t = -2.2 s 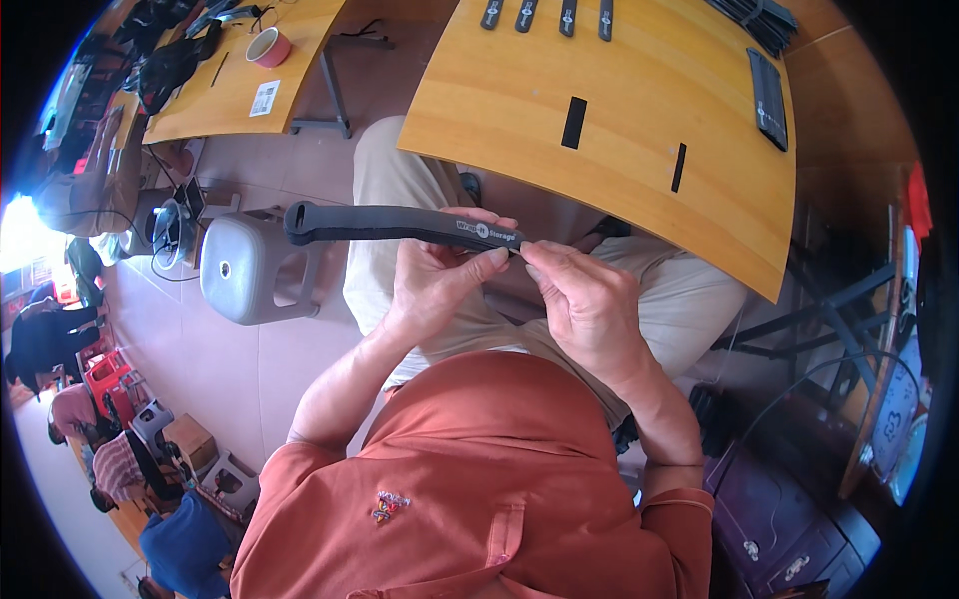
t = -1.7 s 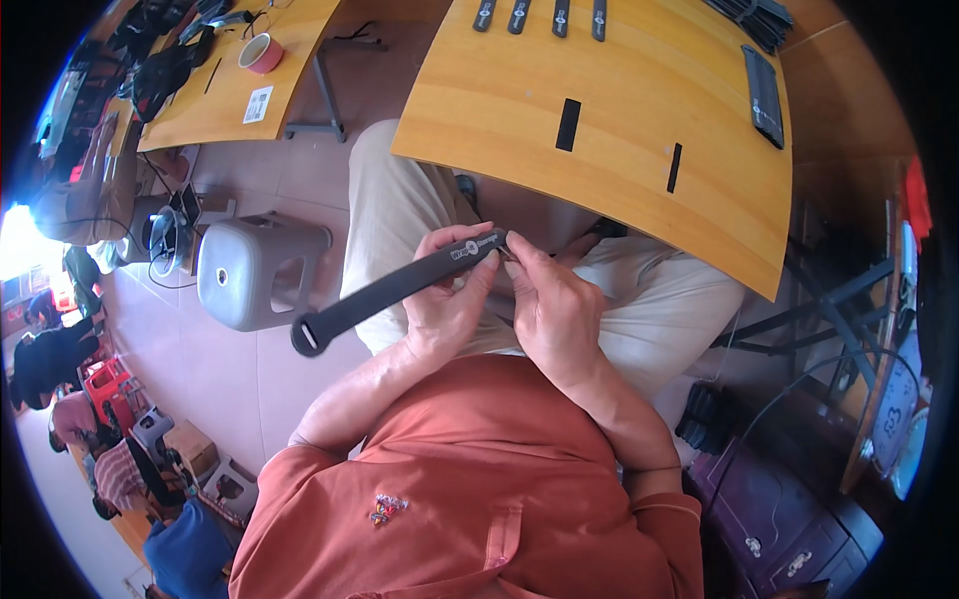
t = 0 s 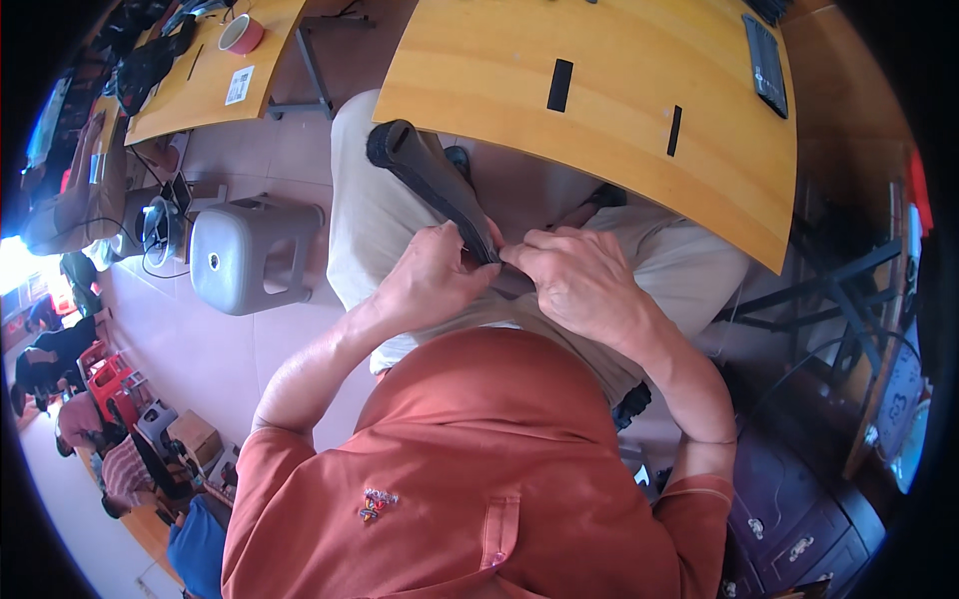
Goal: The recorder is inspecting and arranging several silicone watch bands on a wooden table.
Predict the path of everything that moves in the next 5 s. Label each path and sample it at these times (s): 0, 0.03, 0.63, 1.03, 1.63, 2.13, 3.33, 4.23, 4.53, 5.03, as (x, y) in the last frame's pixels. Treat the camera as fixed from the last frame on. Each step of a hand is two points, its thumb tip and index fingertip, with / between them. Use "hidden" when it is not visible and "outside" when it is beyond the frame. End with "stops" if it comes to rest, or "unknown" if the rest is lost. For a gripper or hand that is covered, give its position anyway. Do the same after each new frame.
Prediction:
stack of dark gray straps: (439, 187) (442, 189) (405, 183) (409, 192) (513, 257) (450, 232) (436, 190) (388, 175) (387, 183) (391, 190)
gray strap with white logo: hidden hidden hidden hidden (639, 130) outside outside stops
left hand: (490, 265)/(490, 245) (489, 267)/(490, 249) (483, 273)/(483, 240) (482, 283)/(485, 251) (477, 341)/(494, 329) (467, 333)/(485, 313) (507, 280)/(510, 253) (501, 225)/(493, 179) (498, 227)/(494, 185) (496, 228)/(493, 188)
right hand: (544, 267)/(513, 252) (545, 269)/(514, 255) (496, 279)/(489, 258) (502, 274)/(493, 263) (718, 53)/(714, 50) outside (626, 53)/(626, 39) (535, 241)/(522, 215) stops

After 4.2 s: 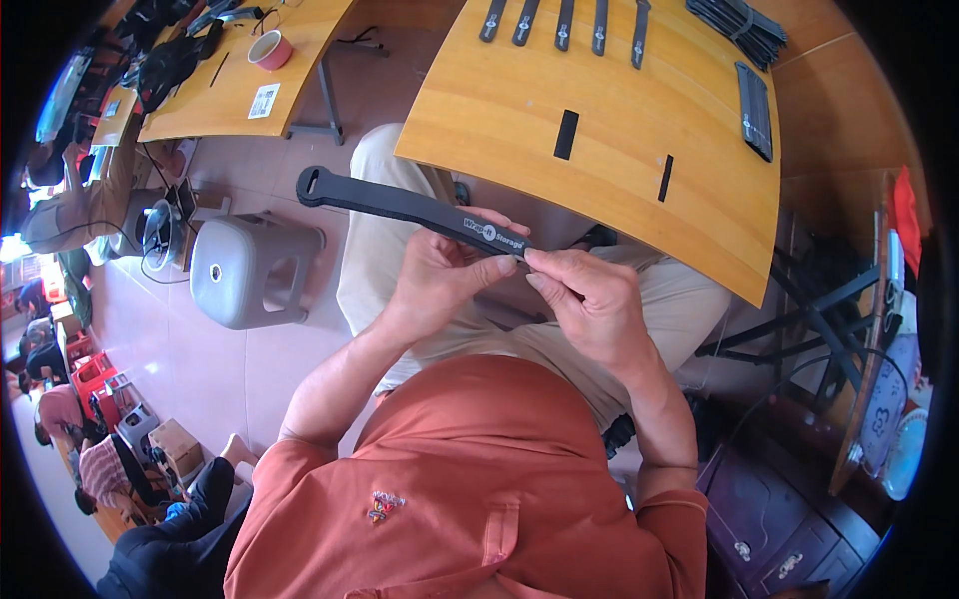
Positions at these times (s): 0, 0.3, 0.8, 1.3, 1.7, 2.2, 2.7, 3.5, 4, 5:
stack of dark gray straps: (412, 208) (410, 215) (412, 222) (412, 219) (422, 206) (421, 210) (417, 213) (409, 260) (439, 271) (451, 208)
left hand: (510, 260)/(505, 219) (507, 262)/(505, 224) (505, 263)/(504, 227) (508, 266)/(505, 227) (506, 264)/(503, 229) (502, 264)/(498, 235) (500, 266)/(494, 238) (496, 273)/(486, 249) (478, 305)/(482, 286) (496, 308)/(501, 286)
right hand: (540, 276)/(531, 253) (539, 277)/(530, 255) (540, 278)/(530, 255) (541, 280)/(532, 258) (541, 273)/(524, 258) (537, 278)/(525, 258) (536, 279)/(522, 257) (515, 280)/(510, 252) (530, 303)/(506, 286) (504, 323)/(509, 299)

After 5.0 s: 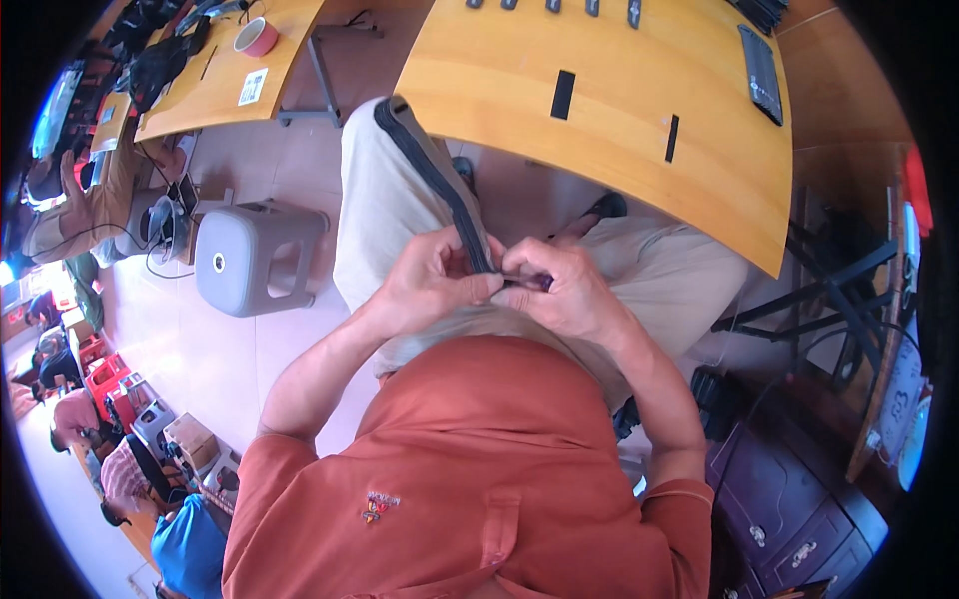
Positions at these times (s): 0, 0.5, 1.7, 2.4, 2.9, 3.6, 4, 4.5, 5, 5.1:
stack of dark gray straps: (442, 180) (431, 196) (540, 254) (498, 221) (500, 206) (473, 211) (410, 158) (410, 208) (404, 212) (403, 212)
gray strap with white logo: hidden hidden (720, 140) (694, 8) (673, 12) stops
small thin metal pick tool: (520, 279) hidden (842, 132) hidden hidden hidden hidden hidden hidden hidden
left hand: (494, 281)/(499, 258) (481, 290)/(492, 265) (485, 305)/(475, 322) (470, 286)/(470, 312) (466, 272)/(491, 296) (491, 277)/(518, 271) (492, 212)/(505, 194) (499, 235)/(496, 201) stops
right hand: (504, 297)/(508, 272) (502, 289)/(502, 277) (786, 75)/(774, 84) (712, 8)/(712, 2) (665, 47)/(670, 46) (663, 54)/(674, 52) (579, 184)/(572, 148) (532, 234)/(526, 204) (535, 246)/(521, 218) (537, 247)/(521, 222)

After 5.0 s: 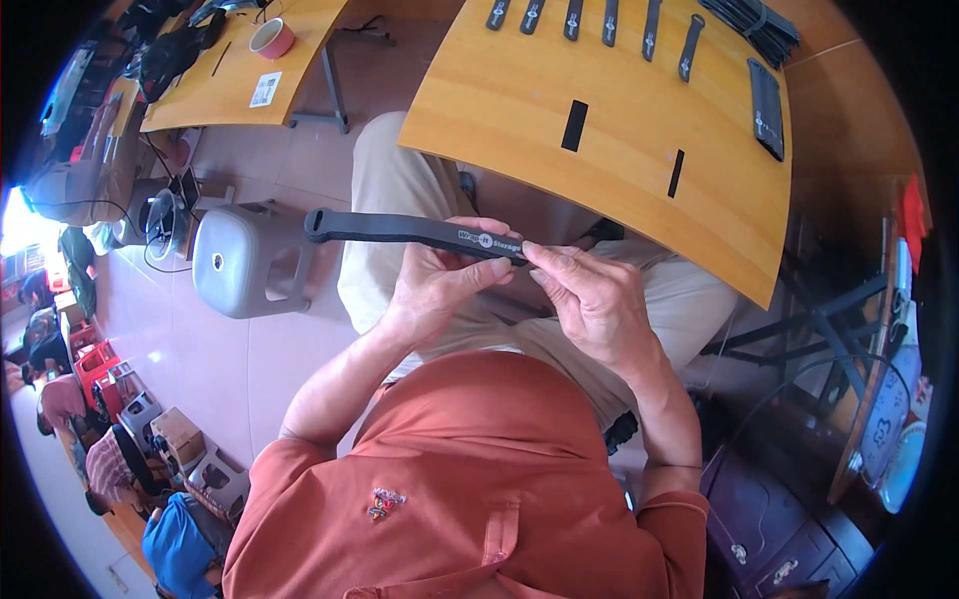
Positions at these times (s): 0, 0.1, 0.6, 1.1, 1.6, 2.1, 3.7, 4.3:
stack of dark gray straps: (415, 231) (414, 230) (409, 235) (402, 264) (410, 286) (421, 285) (438, 213) (456, 256)
left hand: (500, 263)/(499, 228) (501, 262)/(500, 228) (501, 266)/(499, 233) (500, 270)/(491, 239) (495, 263)/(482, 240) (486, 290)/(483, 265) (489, 312)/(491, 276) (485, 356)/(489, 344)
right hand: (542, 273)/(530, 246) (543, 274)/(531, 250) (544, 278)/(529, 257) (535, 281)/(520, 254) (520, 274)/(509, 235) (528, 287)/(512, 258) (496, 312)/(498, 299) (486, 307)/(495, 299)

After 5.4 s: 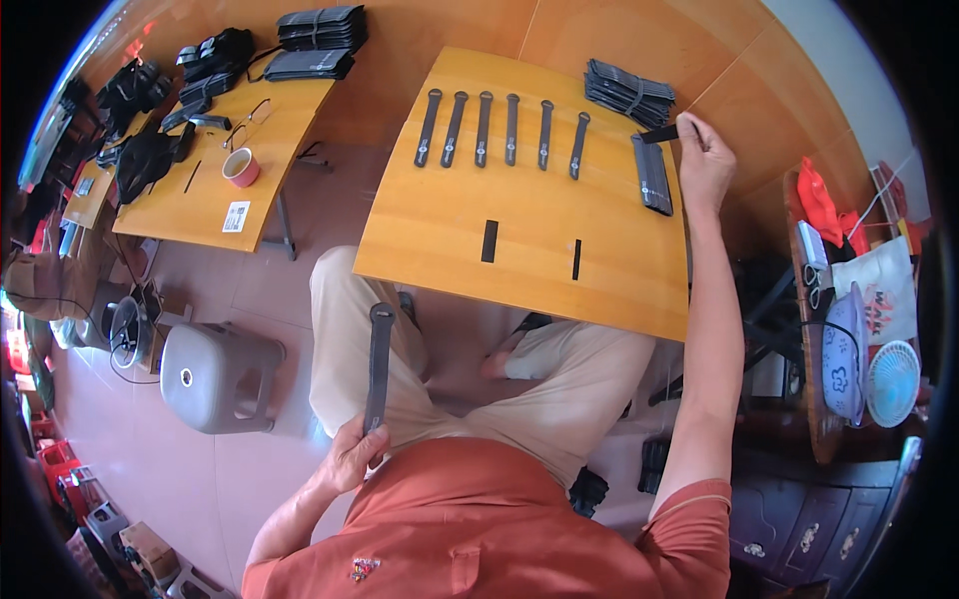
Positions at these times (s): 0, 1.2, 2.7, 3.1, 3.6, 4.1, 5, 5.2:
stack of dark gray straps: (378, 374) (399, 348) (382, 334) (384, 338) (385, 341) (383, 349) (372, 378) (371, 387)
gray strap with white logo: (659, 135) (608, 162) stops
left hand: (383, 427)/(382, 441) (428, 397)/(436, 395) (441, 362)/(440, 337) (450, 362)/(446, 336) (457, 361)/(453, 340) (458, 369)/(454, 344) (448, 368)/(442, 346) (450, 376)/(442, 356)
right hand: (683, 119)/(684, 115) (604, 198)/(617, 184) (463, 365)/(461, 345) (479, 363)/(482, 326) (495, 380)/(487, 361) (494, 385)/(482, 364) (477, 386)/(465, 357) (477, 391)/(464, 360)

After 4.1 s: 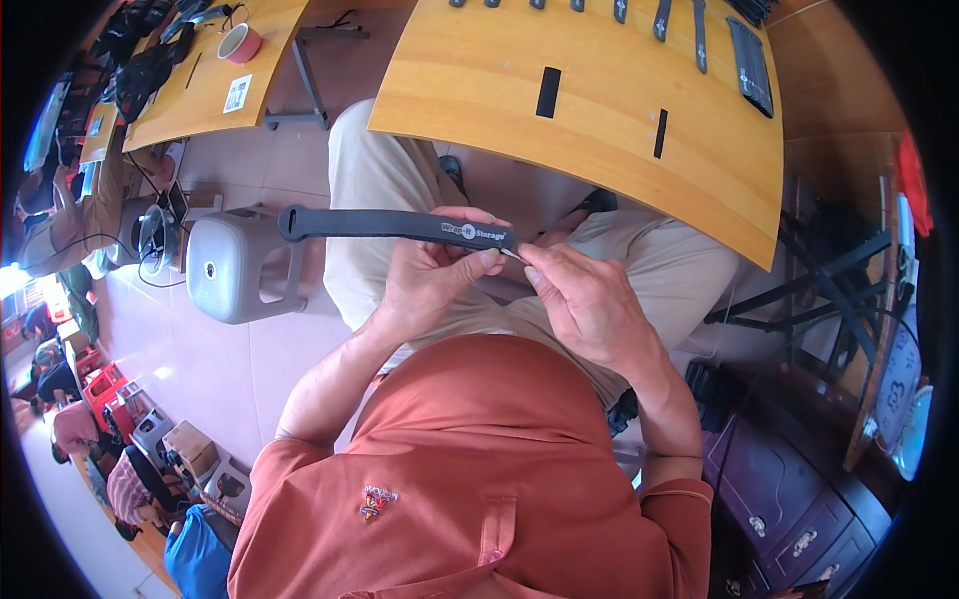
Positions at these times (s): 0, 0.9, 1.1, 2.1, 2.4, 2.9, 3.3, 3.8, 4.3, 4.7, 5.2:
stack of dark gray straps: (397, 225) (383, 260) (383, 271) (406, 285) (408, 229) (426, 222) (426, 218) (506, 284) (467, 270) (421, 250) (374, 240)
gray strap with white logo: hidden hidden hidden hidden hidden hidden hidden (605, 189) outside (416, 55) (413, 76)
left hand: (494, 253)/(492, 220) (482, 250)/(477, 221) (485, 261)/(476, 233) (480, 293)/(481, 268) (474, 304)/(480, 263) (475, 306)/(474, 263) (476, 313)/(480, 259) (474, 350)/(487, 323) (471, 339)/(481, 320) (469, 324)/(473, 305) (461, 281)/(456, 259)
right hand: (539, 278)/(526, 249) (517, 277)/(505, 238) (517, 283)/(502, 242) (532, 296)/(499, 277) (524, 302)/(495, 289) (508, 303)/(491, 285) (487, 301)/(483, 292) (698, 86)/(682, 100) unknown

